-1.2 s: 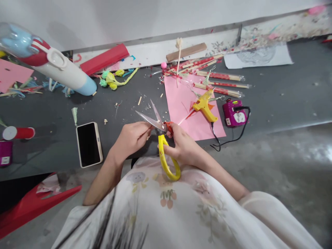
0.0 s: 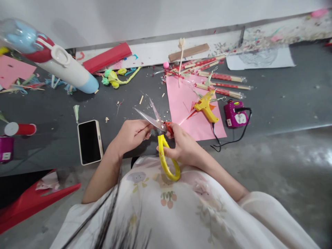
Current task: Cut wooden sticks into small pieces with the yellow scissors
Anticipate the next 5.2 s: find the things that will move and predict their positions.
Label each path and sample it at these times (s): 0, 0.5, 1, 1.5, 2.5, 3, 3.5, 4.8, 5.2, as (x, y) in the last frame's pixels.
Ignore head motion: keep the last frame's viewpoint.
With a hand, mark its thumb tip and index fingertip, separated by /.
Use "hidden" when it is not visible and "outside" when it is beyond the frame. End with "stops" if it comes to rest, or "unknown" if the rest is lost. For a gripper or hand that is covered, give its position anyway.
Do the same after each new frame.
long thin wooden stick: hidden hidden hidden hidden hidden (150, 121) (151, 122) (136, 120) hidden
left hand: (151, 126)/(147, 138) (151, 130)/(153, 137) (155, 125)/(152, 137) (153, 127)/(151, 135) (155, 124)/(154, 131) (153, 123)/(150, 131) (153, 123)/(150, 129) (158, 118)/(155, 121) (154, 123)/(151, 134)
right hand: (158, 148)/(164, 129) (160, 148)/(165, 131) (163, 145)/(168, 135) (161, 144)/(167, 131) (160, 143)/(164, 132) (157, 146)/(159, 132) (157, 148)/(159, 137) (162, 143)/(163, 137) (165, 148)/(168, 131)

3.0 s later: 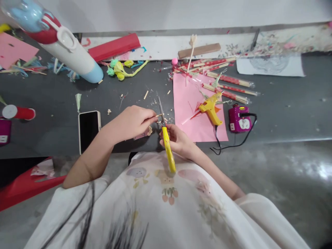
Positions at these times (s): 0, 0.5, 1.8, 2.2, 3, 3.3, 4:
long thin wooden stick: (154, 116) (155, 118) (140, 115) hidden hidden hidden hidden
left hand: (158, 119)/(153, 127) (157, 119)/(153, 125) (163, 115)/(159, 117) (158, 119)/(154, 130) (161, 125)/(157, 138) (160, 126)/(157, 136) (162, 124)/(158, 135)
right hand: (159, 142)/(161, 129) (159, 145)/(161, 134) (164, 140)/(165, 134) (167, 145)/(171, 129) (171, 151)/(171, 130) (168, 152)/(168, 132) (168, 148)/(174, 140)

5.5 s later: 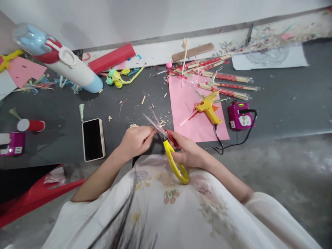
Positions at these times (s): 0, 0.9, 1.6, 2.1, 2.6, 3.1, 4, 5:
scissors with yellow and red handles: (167, 141) (176, 127) (182, 129) (195, 122) (194, 120) (194, 119) (190, 115) (187, 118)
long thin wooden stick: hidden (143, 124) (127, 122) (140, 96) (148, 105) stops
tiny cut wood piece: hidden hidden hidden hidden hidden (171, 99) (147, 120) hidden
left hand: (154, 131)/(149, 140) (156, 124)/(157, 127) (157, 114)/(150, 118) (158, 101)/(159, 101) (169, 104)/(168, 105) (172, 99)/(172, 101) (148, 122)/(146, 121) (160, 152)/(159, 150)
right hand: (167, 155)/(168, 143) (174, 138)/(174, 139) (179, 139)/(182, 141) (193, 130)/(196, 134) (192, 129)/(197, 132) (193, 126)/(198, 129) (189, 122)/(195, 121) (185, 128)/(187, 124)

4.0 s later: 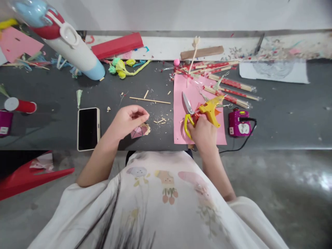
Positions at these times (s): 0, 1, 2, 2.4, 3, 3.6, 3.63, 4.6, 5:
tiny cut wood piece: (148, 116) hidden (151, 146) (154, 139) (155, 139) (156, 140) (156, 139) (156, 140) (150, 139)
left hand: (149, 117)/(147, 117) (157, 150)/(156, 147) (152, 148)/(154, 150) (134, 143)/(135, 141) (131, 142)/(132, 140) (133, 140)/(132, 142) (134, 141)/(132, 142) (129, 140)/(128, 142) (129, 131)/(131, 123)
right hand: (190, 123)/(196, 123) (185, 129)/(187, 125) (154, 147)/(152, 148) (157, 140)/(155, 141) (157, 141)/(155, 142) (158, 141)/(156, 141) (158, 141)/(157, 141) (158, 141)/(157, 142) (153, 141)/(151, 142)

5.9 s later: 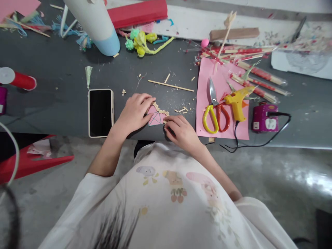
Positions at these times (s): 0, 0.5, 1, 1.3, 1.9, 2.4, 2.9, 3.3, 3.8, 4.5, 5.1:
pink paper heart edged with wood pieces: (157, 116) (156, 115) (156, 115) (156, 117) (157, 117) (157, 117) (156, 117) (157, 117) (163, 113) stops
tiny cut wood piece: (164, 122) (172, 120) (171, 119) (171, 121) (170, 122) (170, 122) (182, 122) (193, 113) hidden hidden hidden
left hand: (152, 113)/(156, 100) (152, 129)/(153, 123) (152, 134)/(156, 126) (151, 124)/(154, 116) (154, 117)/(152, 103) (155, 117)/(152, 105) (156, 131)/(160, 126) (156, 133)/(162, 127) (159, 126)/(164, 121) (164, 118)/(168, 115) (162, 117)/(167, 114)
right hand: (167, 129)/(163, 129) (175, 126)/(173, 126) (173, 125)/(171, 125) (174, 124)/(172, 125) (173, 126)/(171, 125) (173, 126)/(171, 125) (184, 125)/(183, 124) (196, 115)/(194, 115) (183, 94)/(178, 95) (193, 96)/(187, 97) (188, 91)/(178, 89)

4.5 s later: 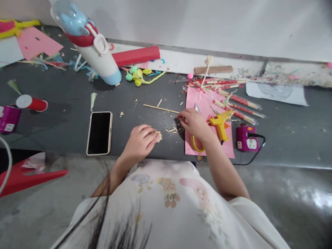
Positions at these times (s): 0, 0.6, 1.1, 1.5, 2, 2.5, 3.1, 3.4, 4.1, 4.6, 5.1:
right hand: (181, 119)/(177, 120) (178, 114)/(169, 112) (190, 123)/(181, 122) (191, 127)/(181, 124) (190, 133)/(182, 131) (189, 132)/(183, 129) (180, 129)/(179, 129) (183, 130)/(182, 131) (192, 134)/(192, 135) (186, 154)/(183, 157) (189, 126)/(184, 123)

